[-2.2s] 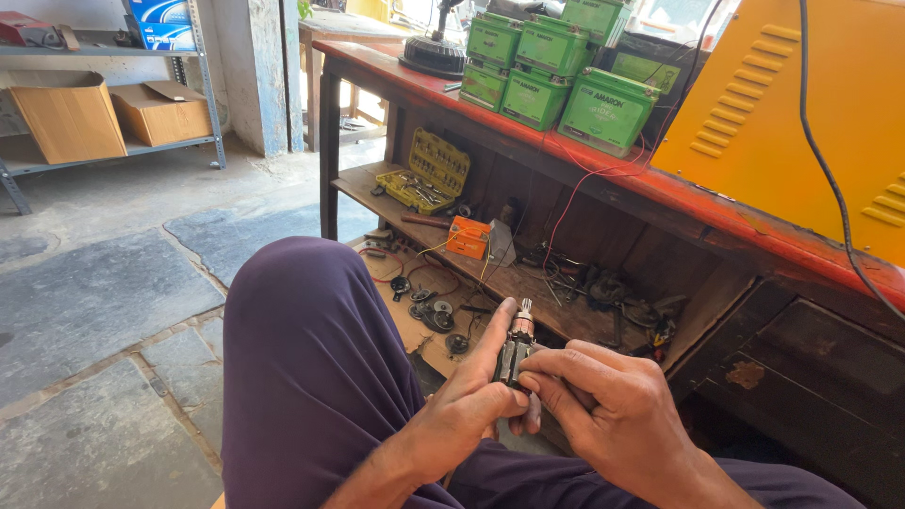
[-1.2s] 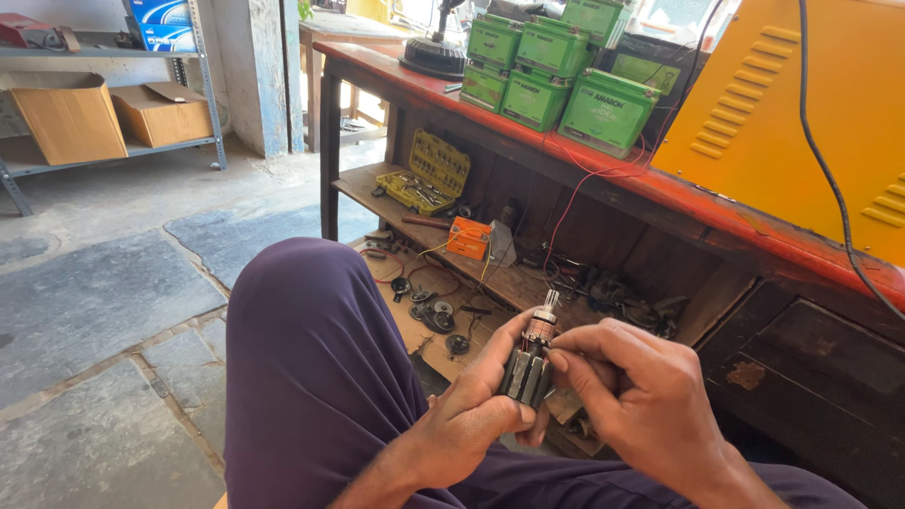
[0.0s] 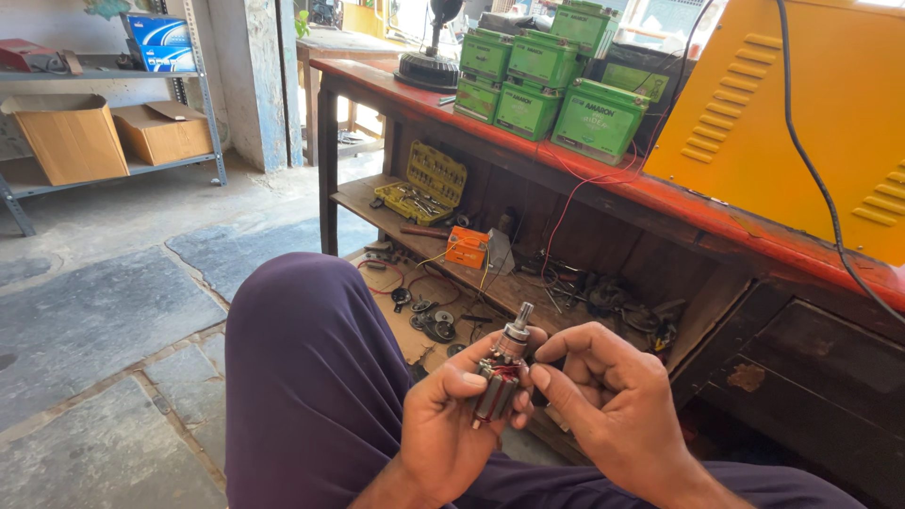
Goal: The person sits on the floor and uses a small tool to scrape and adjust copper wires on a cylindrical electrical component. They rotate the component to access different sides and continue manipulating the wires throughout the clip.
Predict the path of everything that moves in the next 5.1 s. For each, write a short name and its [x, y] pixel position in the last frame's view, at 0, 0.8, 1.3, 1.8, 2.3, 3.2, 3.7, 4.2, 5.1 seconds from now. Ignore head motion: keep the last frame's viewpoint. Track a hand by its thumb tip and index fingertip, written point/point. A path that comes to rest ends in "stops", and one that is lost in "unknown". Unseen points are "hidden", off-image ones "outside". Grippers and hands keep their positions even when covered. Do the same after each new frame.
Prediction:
motor armature with copper windings: [502, 370] [472, 370] [459, 360] [459, 353] [493, 372] [470, 342] [445, 347] [451, 349] [472, 362]
thin copper wire strand: hidden hidden hidden hidden [534, 342] [511, 403] [490, 415] [470, 427] hidden
left hand: [475, 378]/[529, 335] [460, 339]/[495, 334] [444, 324]/[475, 320] [443, 321]/[474, 314] [490, 338]/[512, 339] [488, 334]/[483, 314] [429, 316]/[441, 305] [434, 316]/[450, 306] [466, 325]/[477, 313]
right hand: [540, 374]/[545, 361] [512, 406]/[496, 383] [495, 422]/[480, 404] [517, 395]/[512, 378] [568, 338]/[563, 333] [547, 421]/[544, 433] [541, 497]/[527, 458] [497, 419]/[485, 378] [506, 425]/[489, 409]

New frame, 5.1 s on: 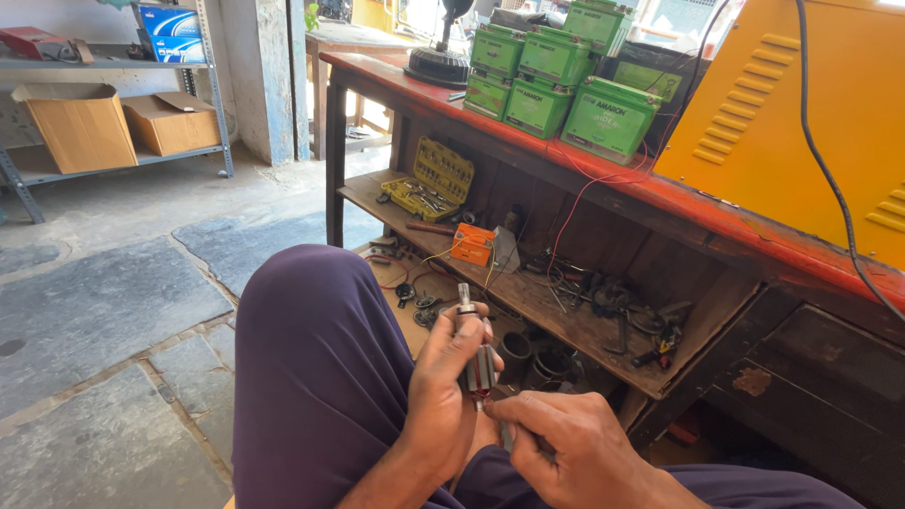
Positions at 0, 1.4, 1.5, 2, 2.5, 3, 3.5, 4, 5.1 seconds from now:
motor armature with copper windings: [477, 359] [521, 358] [522, 358] [525, 363] [528, 362] [532, 375] [528, 359] [523, 362] [494, 341]
left hand: [471, 322]/[483, 309] [513, 401]/[518, 310] [512, 398]/[520, 311] [523, 409]/[521, 306] [529, 413]/[532, 300] [533, 433]/[539, 309] [523, 379]/[541, 312] [495, 348]/[530, 307] [472, 323]/[502, 304]
right hand: [510, 424]/[493, 407] [528, 387]/[526, 371] [530, 386]/[528, 369] [542, 368]/[543, 350] [548, 355]/[560, 343] [560, 369]/[565, 358] [565, 361]/[559, 348] [558, 365]/[554, 350] [523, 402]/[516, 388]

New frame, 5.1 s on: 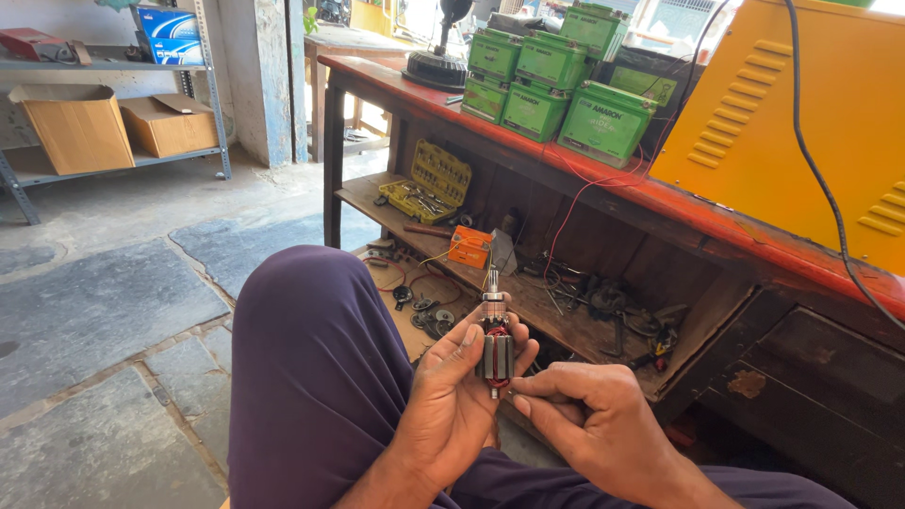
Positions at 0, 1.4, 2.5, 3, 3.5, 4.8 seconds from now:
motor armature with copper windings: [495, 345] [506, 375] [520, 369] [518, 370] [508, 372] [480, 369]
left hand: [473, 327]/[503, 308] [508, 354]/[523, 329] [516, 411]/[503, 304] [524, 409]/[533, 315] [496, 397]/[519, 316] [459, 365]/[508, 309]
right hand: [523, 406]/[517, 392] [534, 390]/[530, 373] [546, 370]/[544, 349] [540, 370]/[551, 359] [540, 372]/[542, 360] [513, 403]/[508, 385]

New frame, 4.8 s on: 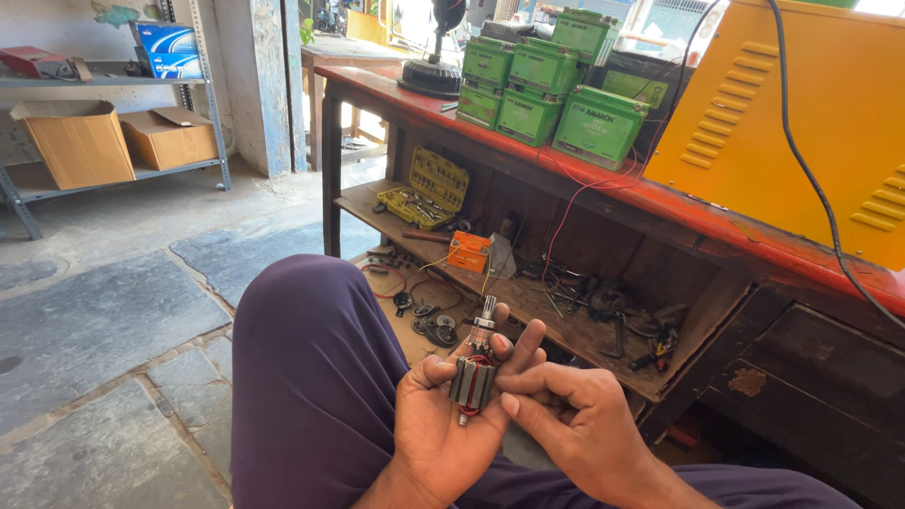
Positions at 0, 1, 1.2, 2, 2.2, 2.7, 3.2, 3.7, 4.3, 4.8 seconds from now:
motor armature with copper windings: [474, 373] [479, 353] [482, 360] [495, 367] [498, 369] [504, 365] [526, 383] [521, 385] [514, 384] [513, 363]
left hand: [452, 370]/[500, 313] [472, 338]/[488, 310] [483, 335]/[493, 309] [468, 331]/[500, 307] [455, 329]/[506, 308] [517, 406]/[488, 306] [526, 434]/[507, 319] [529, 437]/[527, 322] [527, 435]/[524, 318] [512, 390]/[522, 311]
right hand: [508, 406]/[502, 389] [506, 420]/[501, 408] [508, 421]/[503, 408] [514, 410]/[515, 394] [523, 393]/[522, 375] [529, 390]/[528, 371] [548, 357]/[550, 342] [549, 366]/[565, 353] [541, 370]/[581, 344] [545, 358]/[570, 344]

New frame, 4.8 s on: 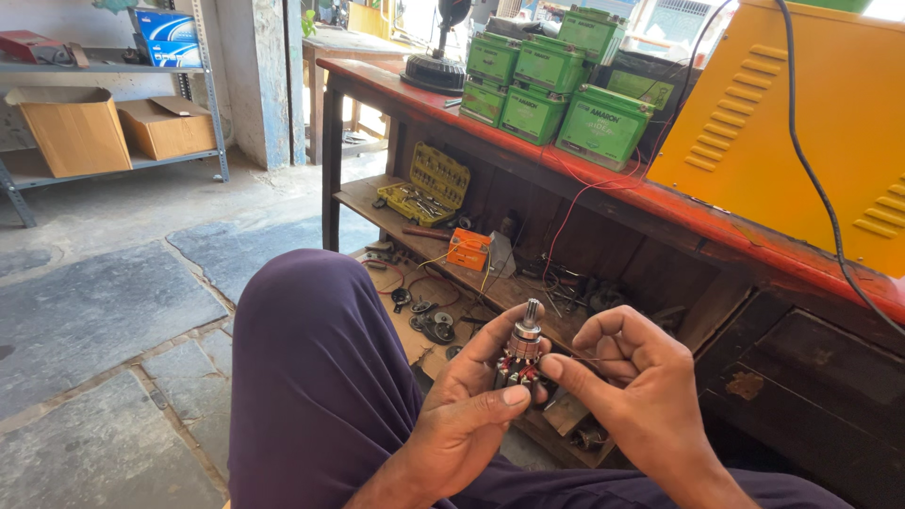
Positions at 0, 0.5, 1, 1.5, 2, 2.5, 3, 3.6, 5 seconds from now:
motor armature with copper windings: [520, 365] [529, 366] [504, 356] [492, 353] [486, 357] [483, 353] [497, 368] [499, 368] [524, 365]
thin copper wire strand: [594, 359] [568, 344] hidden hidden hidden hidden hidden hidden hidden
left hand: [520, 392]/[529, 312] [514, 381]/[528, 310] [477, 348]/[504, 294] [470, 339]/[495, 296] [474, 344]/[476, 296] [500, 349]/[489, 299] [491, 335]/[504, 306] [463, 323]/[519, 321] [532, 413]/[520, 310]
right hand: [552, 360]/[576, 347] [567, 352]/[572, 341] [541, 375]/[538, 348] [516, 406]/[518, 374] [492, 427]/[499, 401] [510, 421]/[508, 405] [509, 426]/[508, 410] [523, 400]/[526, 379] [548, 370]/[546, 350]

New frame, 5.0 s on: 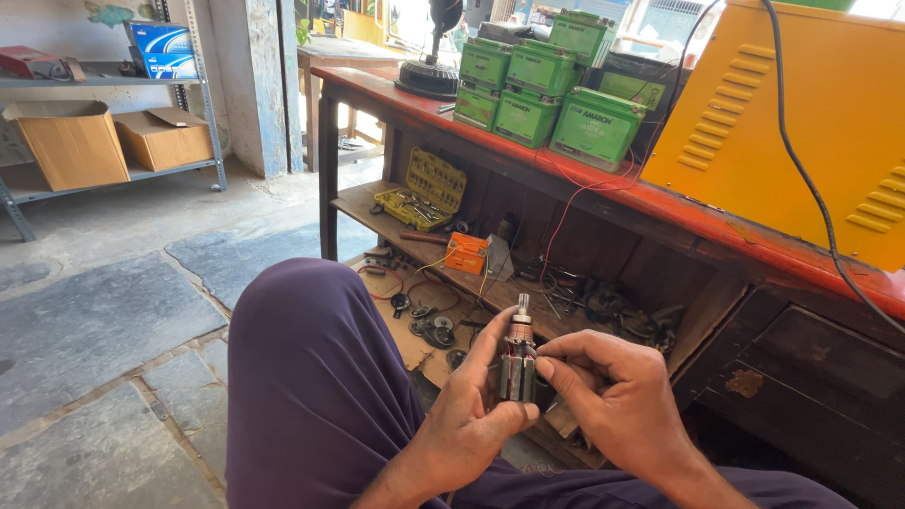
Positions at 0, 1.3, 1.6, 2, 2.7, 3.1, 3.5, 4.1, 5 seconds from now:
motor armature with copper windings: [519, 366] [520, 369] [517, 365] [517, 362] [490, 352] [479, 346] [482, 347] [486, 353] [498, 369]
left hand: [528, 414]/[514, 312] [523, 388]/[532, 334] [509, 381]/[525, 332] [500, 365]/[527, 327] [462, 340]/[502, 316] [458, 336]/[486, 319] [460, 336]/[488, 314] [482, 339]/[485, 317] [488, 346]/[499, 342]
right hand: [543, 371]/[541, 352] [551, 369]/[548, 355] [560, 367]/[553, 353] [555, 369]/[547, 356] [517, 391]/[511, 369] [507, 400]/[498, 390] [503, 411]/[496, 407] [507, 426]/[495, 411] [517, 413]/[511, 397]

